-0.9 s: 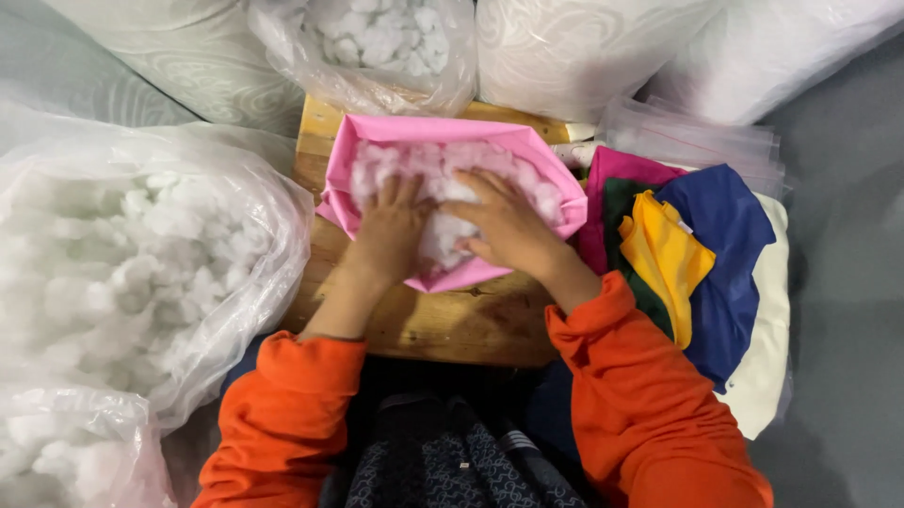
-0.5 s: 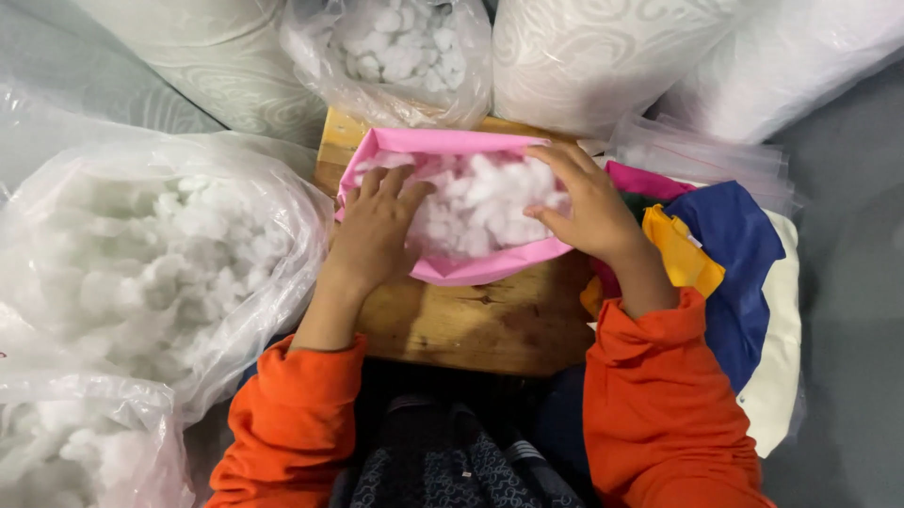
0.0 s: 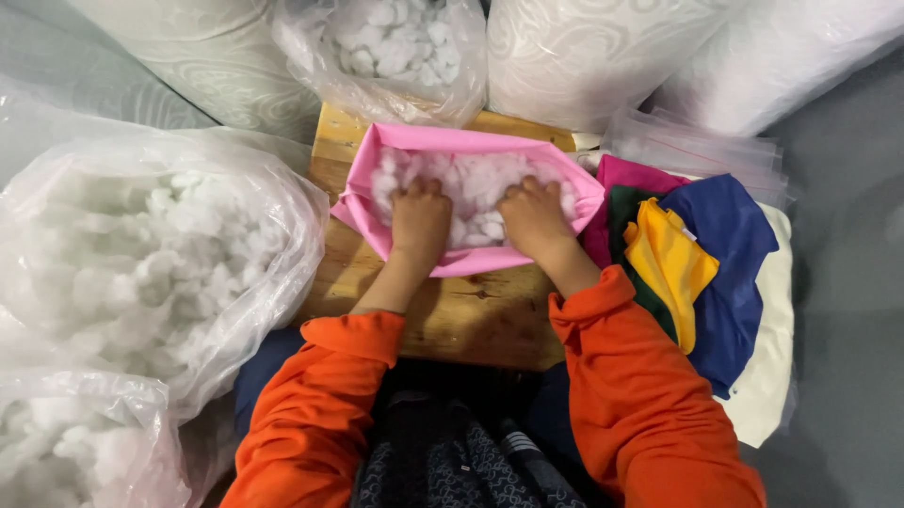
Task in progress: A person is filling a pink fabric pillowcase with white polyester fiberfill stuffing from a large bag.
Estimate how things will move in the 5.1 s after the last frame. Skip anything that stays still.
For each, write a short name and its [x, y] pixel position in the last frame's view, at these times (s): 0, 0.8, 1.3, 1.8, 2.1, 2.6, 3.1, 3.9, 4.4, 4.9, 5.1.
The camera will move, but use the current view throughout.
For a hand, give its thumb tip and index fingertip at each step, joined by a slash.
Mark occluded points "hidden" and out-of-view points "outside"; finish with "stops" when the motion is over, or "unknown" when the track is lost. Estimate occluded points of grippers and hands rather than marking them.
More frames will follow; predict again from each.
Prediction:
pink fabric pillowcase with stuffing: [469, 198] [479, 198] [481, 195] [485, 202] [497, 211] [510, 193] [505, 238] [496, 238] [495, 259] [492, 243] [485, 238]
left hand: [437, 211]/[441, 208] [454, 244]/[461, 210] [336, 148]/[333, 147] [396, 151]/[418, 179] [402, 177]/[389, 178] [413, 160]/[416, 152] [424, 219]/[426, 212] [445, 217]/[448, 222] [477, 219]/[450, 192] [419, 189]/[414, 193] [418, 180]/[414, 189]
right hand: [508, 221]/[504, 215] [458, 238]/[455, 222] [599, 183]/[591, 178] [574, 181]/[566, 181] [610, 186]/[600, 188] [624, 153]/[600, 180] [588, 184]/[573, 202] [572, 155]/[533, 163] [519, 208]/[530, 190] [571, 207]/[582, 211] [589, 254]/[570, 239]

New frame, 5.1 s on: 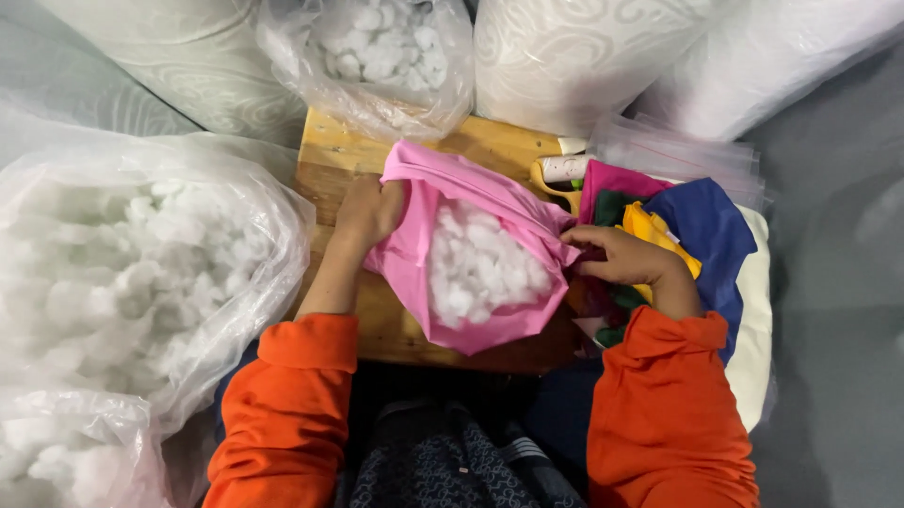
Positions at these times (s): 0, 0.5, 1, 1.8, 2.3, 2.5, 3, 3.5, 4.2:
pink fabric pillowcase with stuffing: [473, 247] [477, 217] [488, 253] [491, 171] [465, 184] [483, 204] [487, 195] [505, 218] [485, 202]
small white fiberfill tuft: hidden hidden hidden hidden [577, 200] [577, 200] [577, 200] [577, 200] [761, 164]
left hand: [406, 190]/[402, 198] [381, 215]/[387, 133] [356, 202]/[375, 187] [181, 111]/[88, 1] [245, 205]/[285, 87] [295, 212]/[341, 95] [308, 201]/[329, 87] [388, 238]/[438, 125] [377, 204]/[383, 91]
right hand: [576, 262]/[557, 247] [608, 196]/[622, 207] [633, 235]/[593, 219] [758, 140]/[769, 112] [660, 260]/[628, 197] [639, 306]/[607, 194] [685, 246]/[664, 197] [548, 187]/[596, 197] [732, 173]/[709, 194]

